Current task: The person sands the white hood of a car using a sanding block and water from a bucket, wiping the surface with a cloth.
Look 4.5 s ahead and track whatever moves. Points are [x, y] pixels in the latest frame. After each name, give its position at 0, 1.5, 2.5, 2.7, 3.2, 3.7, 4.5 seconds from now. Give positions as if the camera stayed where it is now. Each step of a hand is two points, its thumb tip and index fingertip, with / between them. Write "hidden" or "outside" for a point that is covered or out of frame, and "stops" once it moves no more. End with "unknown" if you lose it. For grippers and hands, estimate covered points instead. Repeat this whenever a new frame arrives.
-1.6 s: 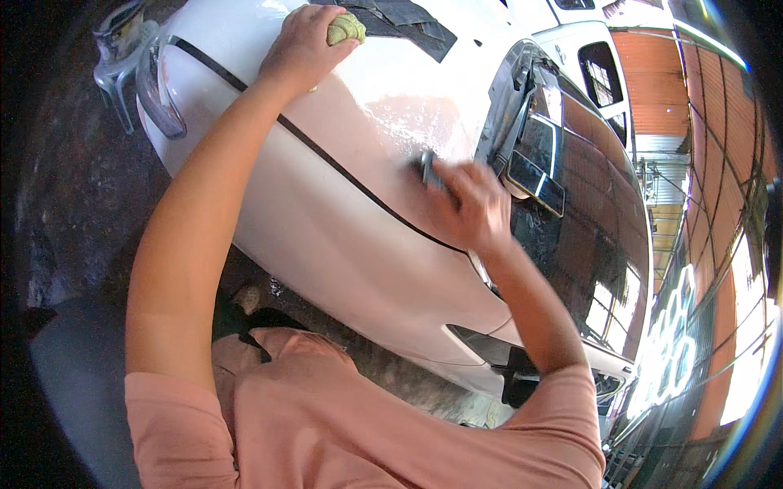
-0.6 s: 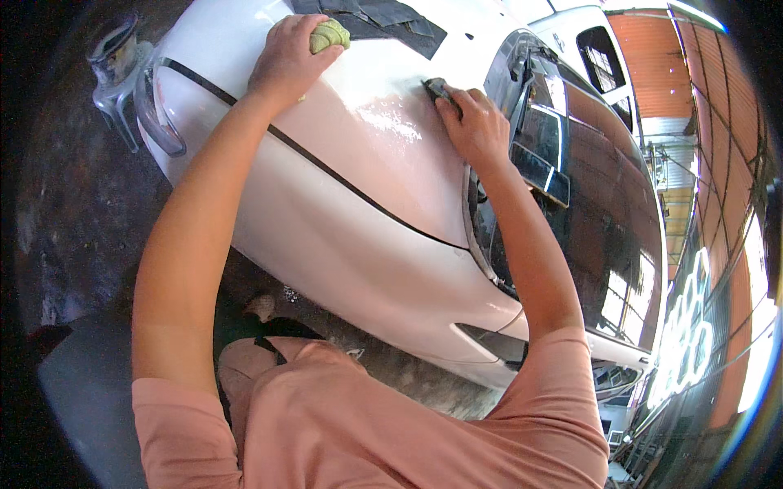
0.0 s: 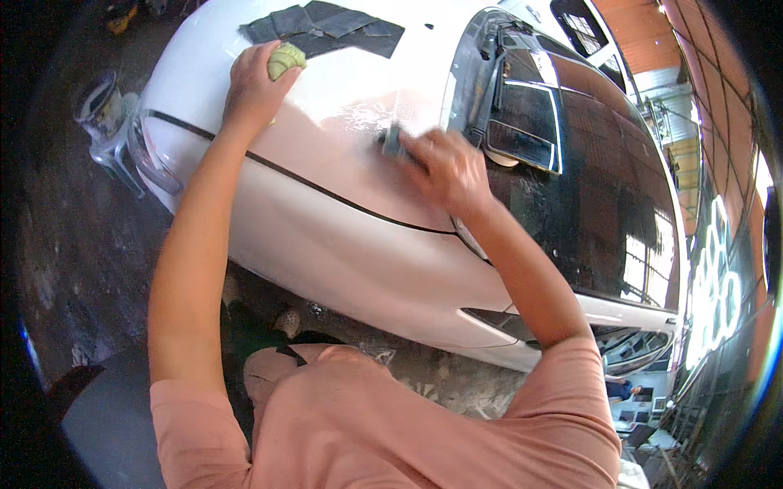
sanding block wrapped in black sandpaper: [399, 145] [515, 116] [510, 112] [512, 109] [503, 101] [510, 102] [510, 105]
yellow-green cloth: [285, 60] [437, 235] [297, 76] stops
left hand: [296, 69]/[278, 38] [410, 252]/[448, 232] [349, 119]/[369, 83] [411, 136]/[424, 106] [438, 139]/[438, 113] [435, 200]/[417, 140] [399, 260]/[398, 204]
right hand: [407, 159]/[408, 136] [512, 130]/[521, 115] [509, 127]/[513, 118] [509, 124]/[515, 115] [498, 120]/[504, 112] [507, 122]/[511, 112] [508, 127]/[513, 115]

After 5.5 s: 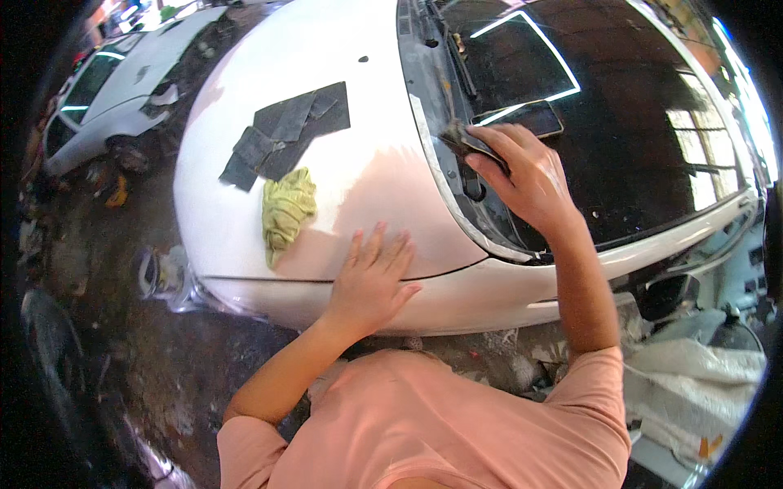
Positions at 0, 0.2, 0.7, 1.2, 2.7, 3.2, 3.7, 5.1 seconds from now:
sanding block wrapped in black sandpaper: [471, 144] [452, 166] [389, 194] [329, 212] [321, 239] [301, 215] [320, 195] [217, 223]
left hand: [411, 288]/[406, 244] [358, 289]/[358, 247] [331, 273]/[342, 235] [320, 229]/[323, 204] [303, 237]/[305, 223] [302, 213]/[307, 196] [309, 191]/[336, 186] [216, 204]/[225, 201]
right hand: [472, 161]/[475, 134] [445, 179]/[458, 159] [381, 190]/[402, 183] [335, 246]/[361, 231] [320, 292]/[344, 270] [309, 259]/[326, 212] [318, 246]/[328, 202] [301, 224]/[298, 204]

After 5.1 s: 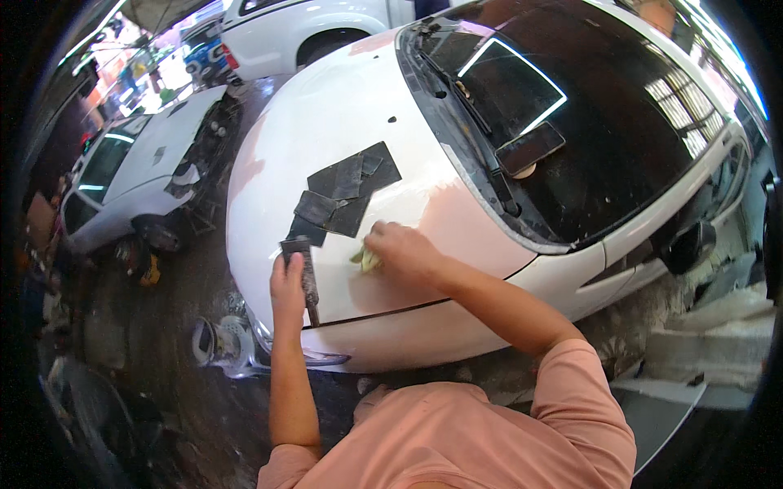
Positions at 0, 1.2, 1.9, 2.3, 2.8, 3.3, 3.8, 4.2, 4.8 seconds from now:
sanding block wrapped in black sandpaper: [302, 271] [441, 226] [441, 234] [433, 224] [430, 230] [442, 254] [425, 218] [436, 228] [455, 244]
yellow-green cloth: [367, 258] [460, 162] [444, 172] [455, 164] [457, 165] [454, 168] [455, 163] [461, 167] [474, 166]
left hand: [302, 254]/[307, 253] [451, 231]/[443, 217] [449, 237]/[441, 221] [444, 221]/[435, 212] [438, 236]/[431, 220] [451, 251]/[442, 236] [437, 215]/[427, 206] [449, 212]/[440, 202] [462, 249]/[452, 237]
right hand: [381, 263]/[376, 246] [450, 167]/[449, 159] [430, 182]/[439, 169] [441, 170]/[445, 164] [445, 171]/[448, 165] [443, 177]/[446, 170] [441, 166]/[443, 159] [443, 166]/[447, 159] [460, 156]/[461, 152]

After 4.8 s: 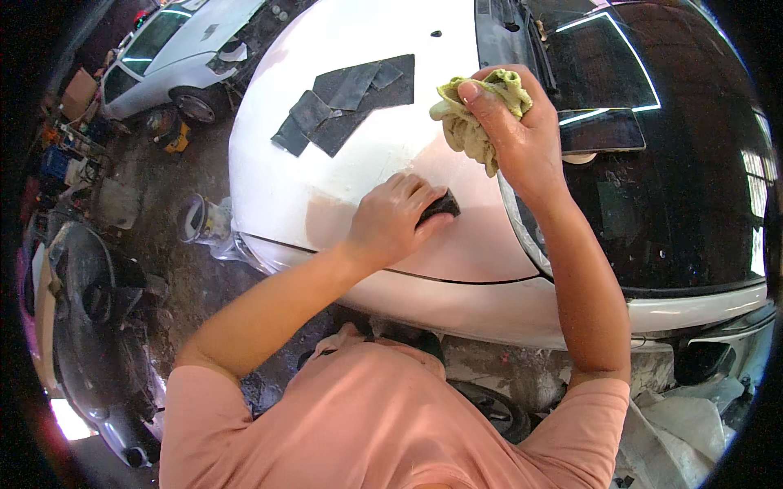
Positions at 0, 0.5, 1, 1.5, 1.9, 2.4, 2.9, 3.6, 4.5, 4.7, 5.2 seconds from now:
sanding block wrapped in black sandpaper: [437, 207] [442, 159] [445, 173] [448, 186] [446, 189] [436, 192] [432, 149] [429, 171] [422, 191] [421, 195] [417, 139]
yellow-green cloth: [482, 111] [458, 116] [451, 118] [463, 122] [465, 115] [458, 110] [462, 101] [458, 104] [454, 97] [468, 98] [454, 96]
left hand: [443, 216]/[436, 196] [454, 165]/[444, 151] [458, 149]/[451, 135] [448, 190]/[444, 176] [455, 182]/[451, 173] [443, 196]/[438, 174] [447, 164]/[439, 139] [439, 177]/[429, 155] [442, 144]/[429, 128] [430, 197]/[423, 179] [432, 146]/[422, 126]
right hand: [459, 88]/[473, 86] [431, 96]/[450, 92] [429, 101]/[447, 97] [437, 114]/[457, 105] [437, 103]/[458, 96] [431, 100]/[456, 96] [434, 92]/[460, 88] [431, 98]/[459, 93] [426, 92]/[452, 77] [441, 91]/[468, 78] [425, 93]/[449, 83]

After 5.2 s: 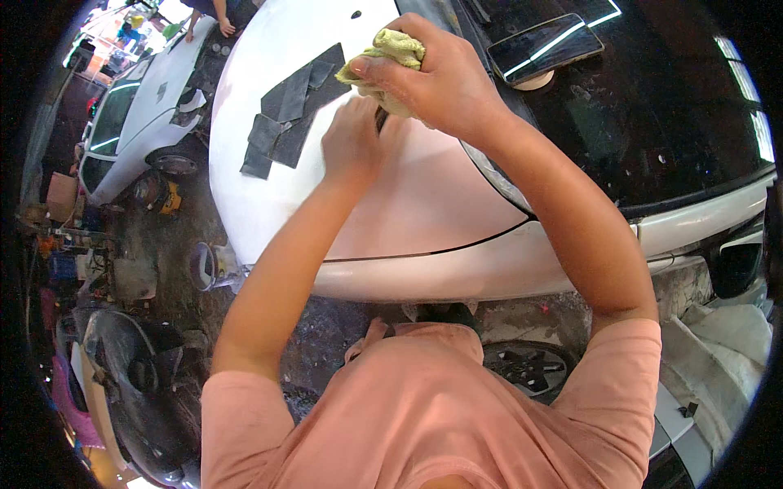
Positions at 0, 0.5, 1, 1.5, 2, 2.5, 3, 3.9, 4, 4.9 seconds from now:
sanding block wrapped in black sandpaper: [380, 117] [395, 123] [405, 175] [393, 130] [388, 117] [395, 175] [394, 138] [418, 110] [422, 110] [287, 309]
yellow-green cloth: [385, 65] [387, 65] [396, 60] [385, 62] [384, 64] [397, 59] [397, 57] [417, 70] [421, 62] [382, 119]
left hand: [397, 120]/[381, 104] [411, 124]/[394, 111] [415, 170]/[401, 154] [407, 131]/[390, 115] [410, 121]/[394, 106] [408, 174]/[398, 149] [408, 147]/[398, 126] [437, 123]/[415, 107] [436, 124]/[416, 103] [288, 306]/[280, 304]
right hand: [352, 72]/[379, 54] [351, 68]/[384, 50] [361, 68]/[393, 50] [350, 73]/[379, 49] [351, 75]/[381, 49] [357, 61]/[392, 47] [356, 58]/[390, 48] [395, 55]/[407, 45] [397, 46]/[409, 38] [373, 137]/[386, 116]

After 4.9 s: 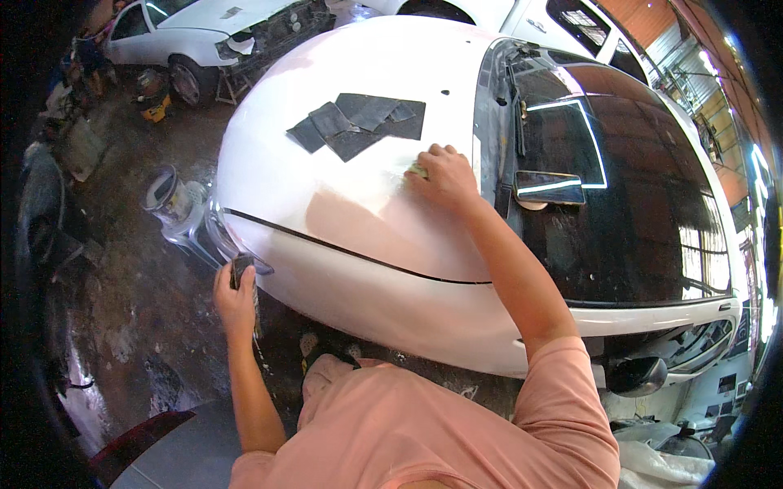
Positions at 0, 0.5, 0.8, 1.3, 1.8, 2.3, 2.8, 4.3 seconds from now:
sanding block wrapped in black sandpaper: [243, 273] [214, 222] [154, 267] [147, 274] [165, 286] [144, 307] [152, 310] [181, 187]
yellow-green cloth: [418, 170] [447, 262] [488, 284] [436, 234] [316, 196] [288, 206] [172, 193] [271, 232]
left hand: [249, 269]/[237, 264] [222, 220]/[209, 208] [162, 262]/[150, 255] [153, 269]/[143, 268] [175, 280]/[167, 277] [155, 280]/[148, 276] [155, 304]/[150, 307] [182, 192]/[190, 180]
right hand: [406, 178]/[421, 170] [442, 270]/[450, 251] [486, 294]/[493, 277] [433, 234]/[448, 225] [299, 206]/[318, 183] [277, 229]/[286, 194] [171, 200]/[173, 184] [264, 221]/[283, 227]

